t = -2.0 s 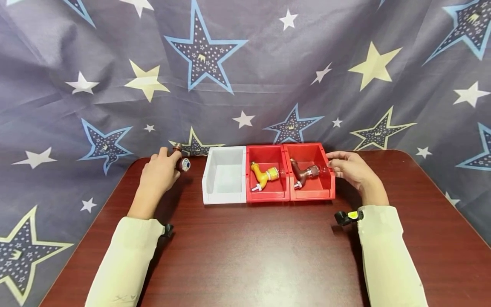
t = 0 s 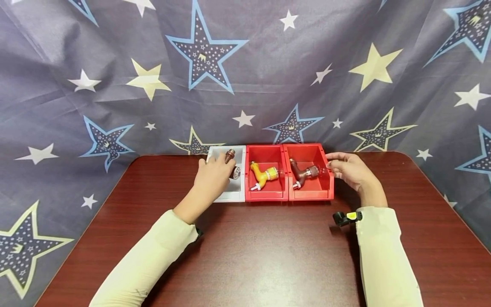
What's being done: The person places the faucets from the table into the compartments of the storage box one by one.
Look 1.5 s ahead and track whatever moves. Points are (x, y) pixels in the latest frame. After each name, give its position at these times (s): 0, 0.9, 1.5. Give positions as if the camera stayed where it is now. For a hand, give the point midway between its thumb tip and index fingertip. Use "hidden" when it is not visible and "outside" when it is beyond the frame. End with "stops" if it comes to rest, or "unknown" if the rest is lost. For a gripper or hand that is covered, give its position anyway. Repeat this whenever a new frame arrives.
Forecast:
brown faucet: (232, 166) (235, 173) (234, 177)

